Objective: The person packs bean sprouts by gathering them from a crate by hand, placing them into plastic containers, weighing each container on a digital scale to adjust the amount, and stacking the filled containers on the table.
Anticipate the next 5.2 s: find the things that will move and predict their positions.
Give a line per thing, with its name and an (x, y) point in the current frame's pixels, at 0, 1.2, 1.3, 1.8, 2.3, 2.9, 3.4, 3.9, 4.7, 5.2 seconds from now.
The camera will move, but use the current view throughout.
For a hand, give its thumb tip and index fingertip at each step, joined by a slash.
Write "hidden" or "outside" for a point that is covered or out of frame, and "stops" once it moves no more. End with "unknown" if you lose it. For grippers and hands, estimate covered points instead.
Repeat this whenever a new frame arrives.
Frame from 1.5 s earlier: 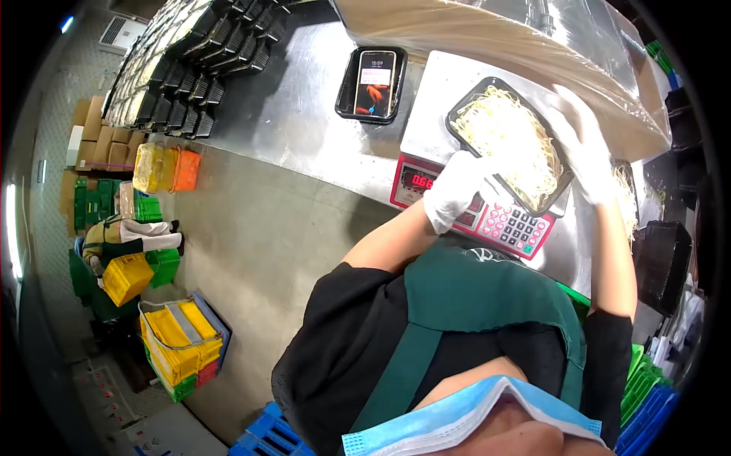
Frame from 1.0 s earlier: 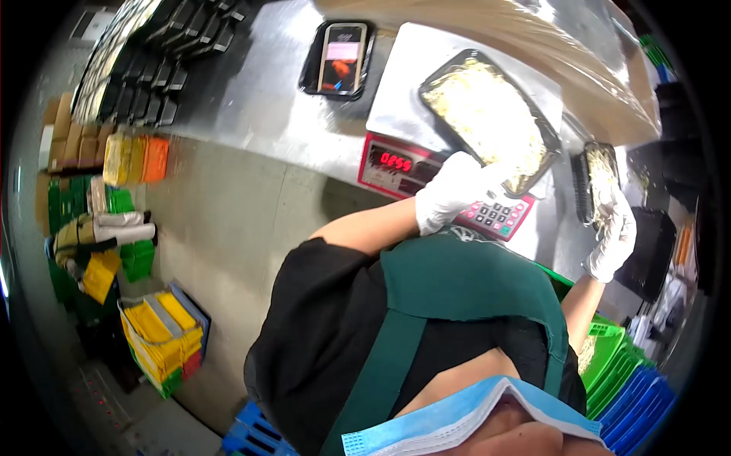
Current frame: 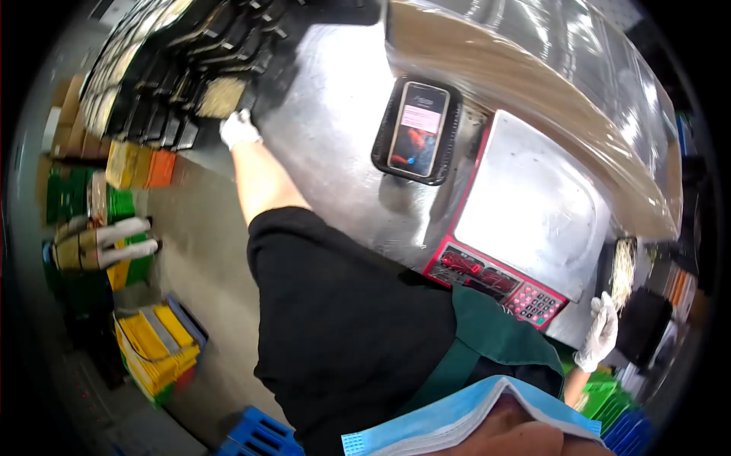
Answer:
lidded black container of bean sprouts: (223, 97) (276, 188) (276, 188) (276, 188) (276, 188) (276, 188) hidden hidden hidden hidden
left hand: (243, 95)/(249, 96) (564, 414)/(565, 409) (561, 412)/(560, 406) (571, 412)/(577, 406) (576, 414)/(578, 408) (571, 415)/(575, 409) (535, 438)/(557, 426) (495, 447)/outside (525, 429)/(550, 433) (521, 447)/(537, 444)
right hand: (602, 312)/(605, 298) (540, 449)/(546, 445) (540, 439)/(551, 438) (534, 425)/(552, 422) (534, 437)/(543, 428) (530, 443)/(539, 434) (523, 453)/(530, 453) outside (546, 444)/(539, 445) outside

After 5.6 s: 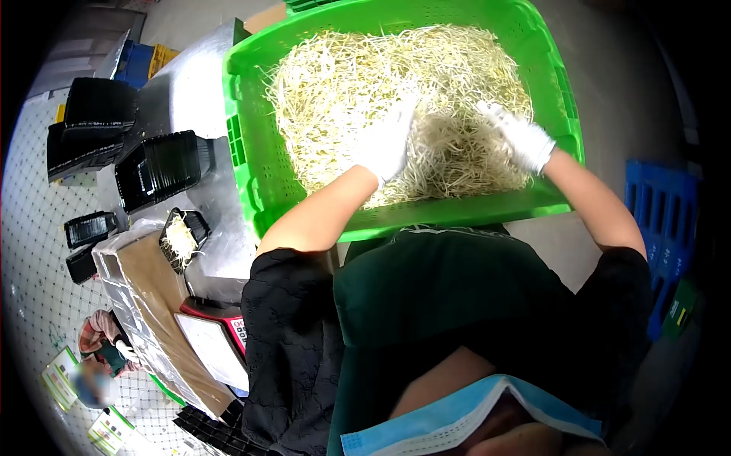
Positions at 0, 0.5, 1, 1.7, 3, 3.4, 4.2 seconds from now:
large bunch of bean sprouts: (451, 131) (398, 119) (443, 79) (453, 107) (456, 113) (449, 100) (442, 80)
left hand: (406, 148)/(412, 99) (380, 144)/(358, 93) (412, 95)/(409, 64) (422, 126)/(416, 83) (454, 129)/(424, 62) (438, 125)/(423, 64) (433, 128)/(459, 101)
right hand: (508, 157)/(480, 103) (427, 144)/(412, 101) (481, 108)/(477, 57) (503, 118)/(498, 75) (457, 138)/(465, 69) (457, 117)/(444, 68) (445, 104)/(438, 53)

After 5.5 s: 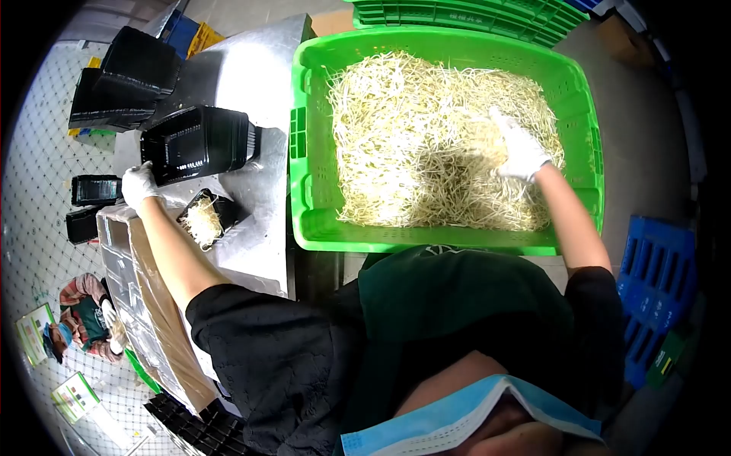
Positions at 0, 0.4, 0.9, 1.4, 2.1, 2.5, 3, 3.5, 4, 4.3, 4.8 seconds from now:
black plastic container: (175, 146) (255, 127) (421, 120) (454, 136) (450, 130) (450, 130) (440, 126) (269, 226) (217, 356) stops
large bunch of bean sprouts: (485, 142) (500, 134) (495, 122) (487, 107) (450, 129) (450, 129) (437, 127) (268, 226) (217, 359) (210, 351) (210, 351)
left hand: (149, 161)/(139, 166) (169, 205)/(163, 199) (389, 125)/(389, 119) (459, 162)/(426, 111) (449, 134)/(436, 101) (435, 129)/(420, 105) (407, 142)/(409, 141) (258, 300)/(253, 288) (230, 391)/(226, 385) (241, 408)/(226, 411) (217, 369)/(208, 361)
right hand: (496, 171)/(495, 109) (494, 169)/(490, 108) (487, 164)/(475, 103) (466, 122)/(440, 97) (451, 161)/(430, 111) (467, 150)/(455, 109) (434, 144)/(418, 110) (515, 141)/(510, 109) (275, 288)/(244, 279) (231, 353)/(200, 335) (219, 365)/(199, 353)

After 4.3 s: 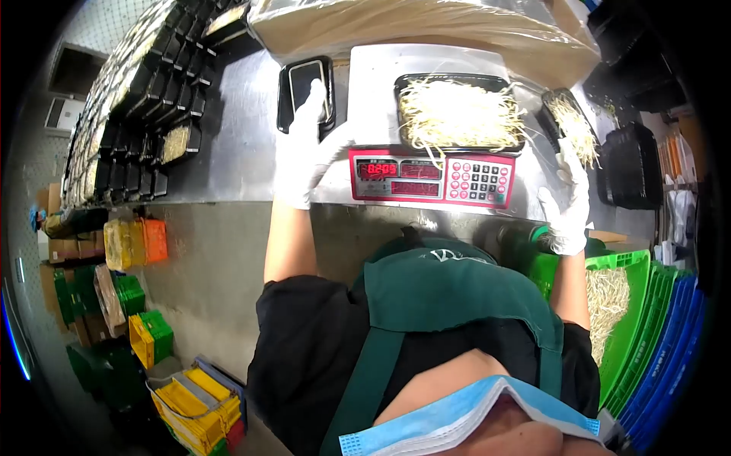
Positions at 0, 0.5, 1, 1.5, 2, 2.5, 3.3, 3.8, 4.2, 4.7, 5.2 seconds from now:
small handful of bean sprouts: hidden hidden (567, 120) (582, 129) (569, 120) (610, 66) (501, 87) hidden hidden hidden hidden
left hand: (352, 128)/(320, 89) (475, 123)/(471, 100) (476, 125)/(471, 68) (476, 124)/(475, 67) (468, 124)/(472, 73) (476, 115)/(471, 39) (456, 112)/(441, 68) (489, 109)/(480, 75) (493, 117)/(495, 88) (484, 110)/(452, 73) (489, 122)/(471, 89)
right hand: (538, 186)/(564, 148) (471, 122)/(471, 83) (566, 127)/(575, 120) (587, 113)/(581, 98) (571, 124)/(580, 105) (621, 73)/(611, 51) (560, 107)/(554, 64) (499, 119)/(491, 67) (533, 109)/(526, 95) (492, 85)/(481, 71) (549, 150)/(549, 131)

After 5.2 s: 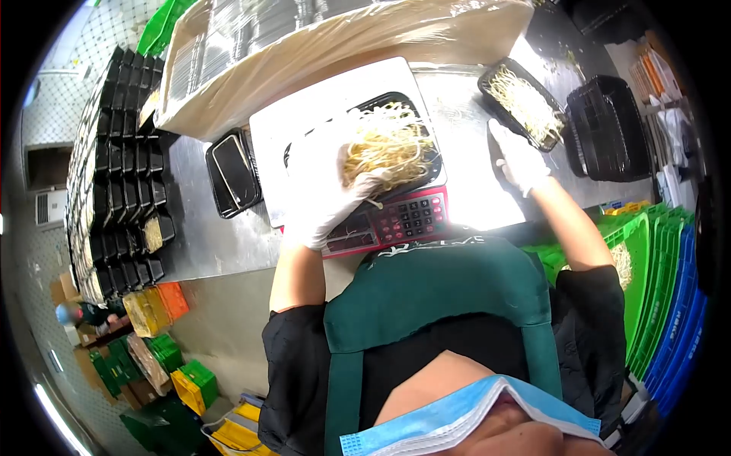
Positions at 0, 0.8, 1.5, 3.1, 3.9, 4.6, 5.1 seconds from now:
clear plastic lid: hidden hidden hidden hidden hidden (330, 196) (363, 157)
left hand: (383, 176)/(357, 138) (377, 173)/(355, 123) (380, 202)/(340, 142) (388, 176)/(364, 127) (225, 202)/(197, 176) (280, 202)/(284, 190) (290, 140)/(290, 126)
right hand: (495, 146)/(491, 122) (453, 178)/(447, 168) (426, 125)/(420, 75) (380, 169)/(374, 97) outside (399, 168)/(376, 113) (403, 96)/(397, 90)

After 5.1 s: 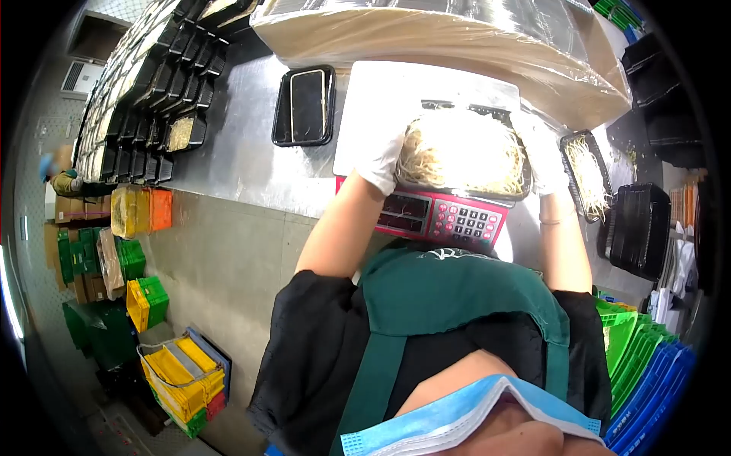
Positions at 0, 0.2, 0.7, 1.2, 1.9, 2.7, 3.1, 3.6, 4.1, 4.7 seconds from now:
black plastic container: (463, 152) (463, 152) (452, 134) (433, 159) (159, 140) (273, 296) (483, 449) hidden hidden hidden
large bunch of bean sprouts: (463, 152) (463, 152) (464, 139) (442, 151) (164, 136) hidden hidden hidden hidden hidden
clear plastic lid: (463, 152) (462, 143) (452, 134) (436, 156) (160, 138) hidden hidden hidden hidden hidden
left hand: (416, 101)/(419, 89) (418, 92)/(417, 83) (446, 125)/(442, 94) (391, 171)/(401, 174) (179, 144)/(183, 145) (551, 307)/(561, 299) (597, 352)/(593, 344) (593, 343)/(587, 331) (606, 349)/(592, 347) (603, 347)/(586, 332)
right hand: (514, 120)/(507, 112) (507, 114)/(505, 104) (478, 112)/(484, 74) (496, 185)/(494, 165) (485, 217)/(486, 188) (539, 393)/(544, 381) (589, 384)/(588, 384) (581, 361)/(587, 365) (573, 362)/(572, 363) (599, 362)/(595, 342)

